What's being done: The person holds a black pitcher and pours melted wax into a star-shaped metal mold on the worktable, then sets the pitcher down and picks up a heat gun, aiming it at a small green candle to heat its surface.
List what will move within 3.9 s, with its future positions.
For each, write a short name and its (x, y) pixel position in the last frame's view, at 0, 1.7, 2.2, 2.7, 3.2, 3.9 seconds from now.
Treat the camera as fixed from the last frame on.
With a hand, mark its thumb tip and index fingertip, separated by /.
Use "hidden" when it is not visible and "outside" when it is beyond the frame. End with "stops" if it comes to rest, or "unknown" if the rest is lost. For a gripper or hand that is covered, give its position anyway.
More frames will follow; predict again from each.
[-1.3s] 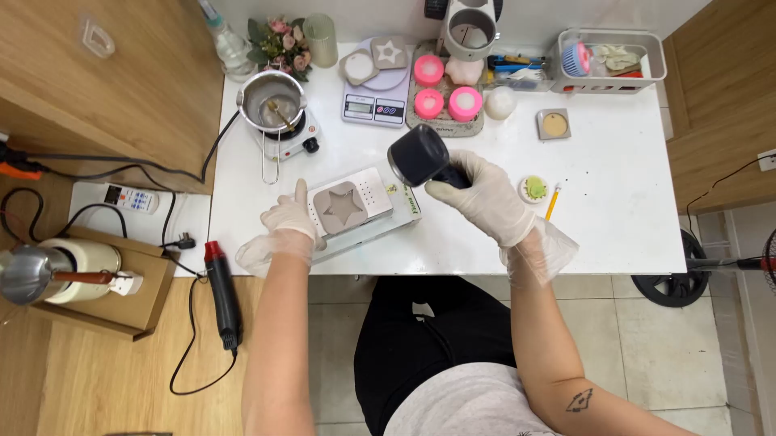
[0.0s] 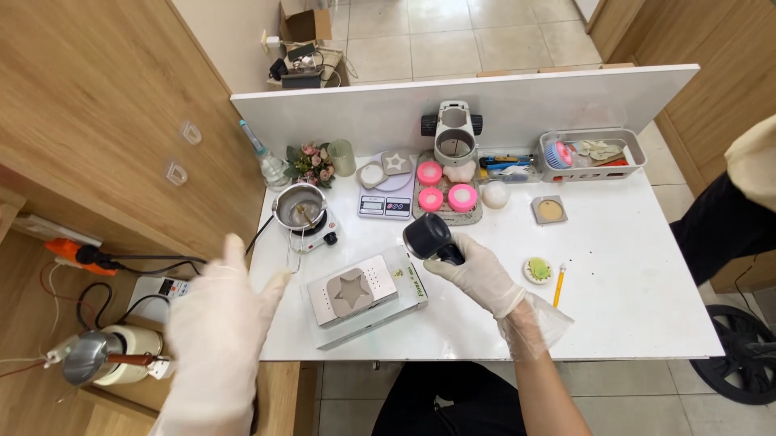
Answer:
black handheld fan: (430, 239) hidden hidden (436, 264) (442, 265) (441, 271)

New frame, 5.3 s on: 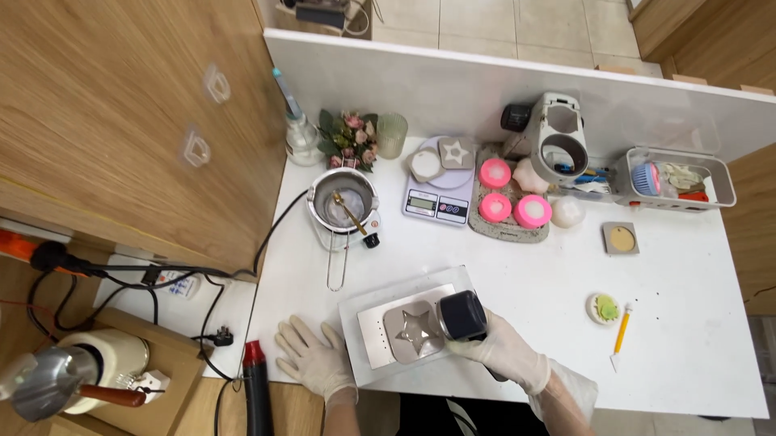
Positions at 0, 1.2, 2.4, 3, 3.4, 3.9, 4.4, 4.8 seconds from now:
black handheld fan: (462, 316) (480, 336) (485, 350) (487, 348) (488, 350) (485, 352) (469, 343) (471, 333)
left hand: (326, 327)/(293, 320) (327, 340)/(295, 334) (327, 339)/(295, 332) (328, 337)/(295, 331) (329, 338)/(298, 330) (332, 342)/(300, 334) (329, 339)/(295, 330) (330, 320)/(299, 313)
right hand: (449, 346)/(449, 328) (465, 362)/(465, 346) (470, 374)/(471, 346) (474, 372)/(475, 343) (474, 375)/(475, 343) (469, 371)/(472, 347) (465, 365)/(463, 337) (460, 351)/(455, 331)

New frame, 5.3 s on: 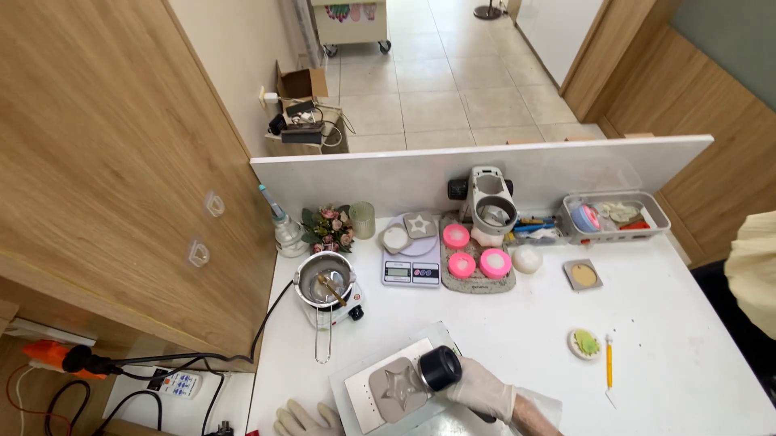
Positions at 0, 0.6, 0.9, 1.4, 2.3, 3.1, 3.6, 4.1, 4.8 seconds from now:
black handheld fan: (440, 368) (441, 367) (444, 370) (445, 373) (470, 395) (470, 398) (462, 402) (465, 400) (472, 396)
left hand: (320, 402)/(290, 402) (322, 406)/(291, 404) (324, 406)/(297, 406) (327, 406)/(297, 404) (329, 424)/(296, 422) stops
right hand: (437, 395)/(433, 377) (437, 393)/(434, 374) (439, 396)/(434, 377) (436, 393)/(433, 370) (461, 417)/(453, 391) (461, 424)/(455, 402) (459, 430)/(449, 397) (461, 428)/(457, 399) (464, 428)/(461, 405)

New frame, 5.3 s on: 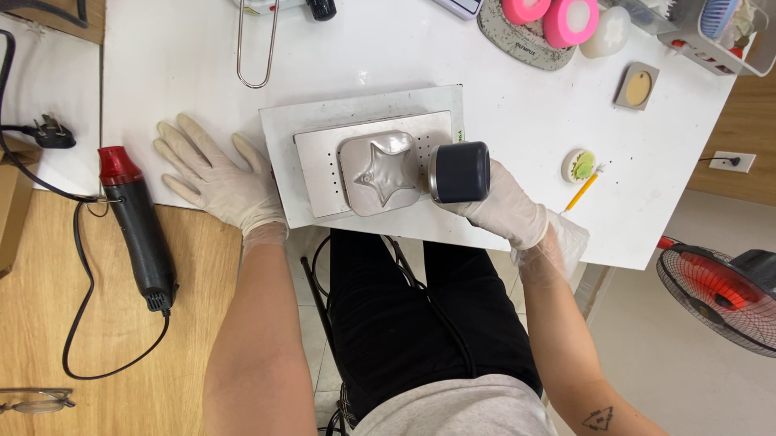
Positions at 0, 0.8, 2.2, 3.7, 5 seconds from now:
black handheld fan: (460, 172) (455, 166) (413, 126) (500, 208) (424, 266)
left hand: (234, 135)/(177, 115) (233, 135)/(177, 115) (237, 134)/(181, 114) (242, 129)/(183, 111) (244, 119)/(189, 104)
right hand: (437, 203)/(439, 174) (434, 198)/(433, 165) (403, 161)/(432, 132) (476, 229)/(493, 202) (411, 273)/(427, 255)

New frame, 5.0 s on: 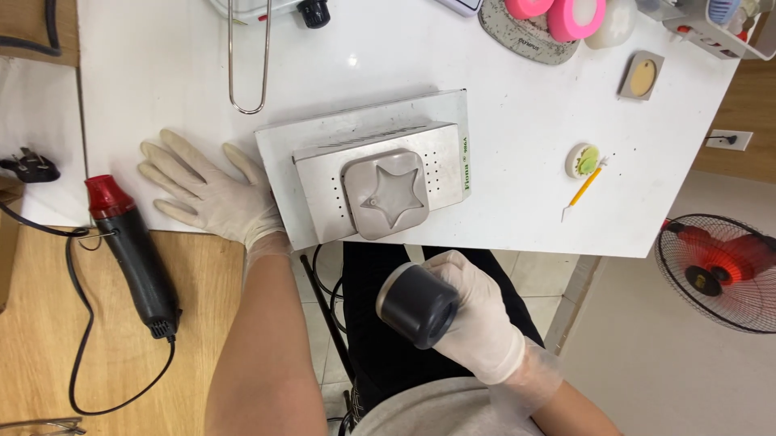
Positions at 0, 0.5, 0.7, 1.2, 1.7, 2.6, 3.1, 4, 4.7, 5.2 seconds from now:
black handheld fan: (418, 305) (420, 315) (471, 243) (465, 221) (448, 249) (525, 190) (424, 275) (438, 261) (464, 197) (452, 233)
right hand: (406, 310)/(422, 295) (403, 325)/(420, 306) (438, 259)/(458, 242) (436, 239)/(459, 216) (424, 263)/(439, 245) (483, 200)/(501, 185) (389, 292)/(402, 259) (410, 275)/(428, 251) (434, 208)/(462, 177) (445, 246)/(458, 225)

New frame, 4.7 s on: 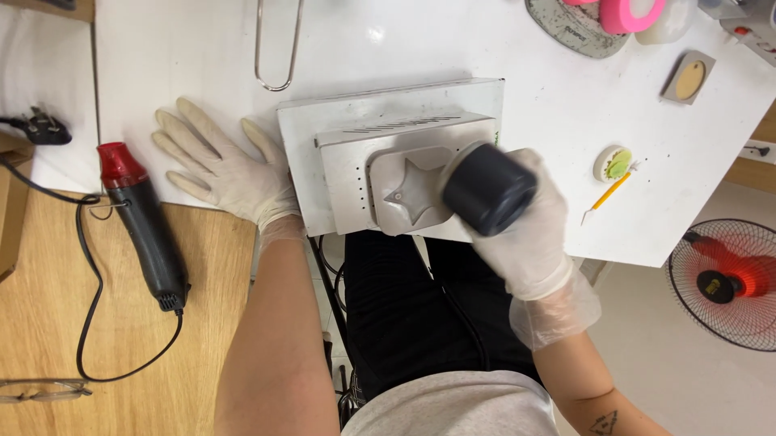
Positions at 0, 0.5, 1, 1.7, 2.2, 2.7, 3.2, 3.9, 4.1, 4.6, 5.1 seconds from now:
black handheld fan: (487, 189) (470, 226) (454, 223) (492, 213) (559, 231) (660, 183) (727, 58) (536, 90) (641, 94) (640, 113) (620, 132)
left hand: (242, 121)/(178, 102) (246, 115)/(182, 96) (249, 115)/(186, 95) (261, 119)/(193, 99) (226, 108)/(166, 77) (123, 87)/(117, 39) (270, 230)/(216, 220) unknown
right hand: (454, 199)/(487, 167) (462, 240)/(478, 219) (450, 236)/(469, 218) (488, 218)/(488, 206) (565, 239)/(578, 216) (661, 200)/(682, 185) (613, 154)/(663, 89) (502, 162)/(528, 100) (580, 171)/(625, 91) (680, 203)/(687, 106) (565, 212)/(570, 134)

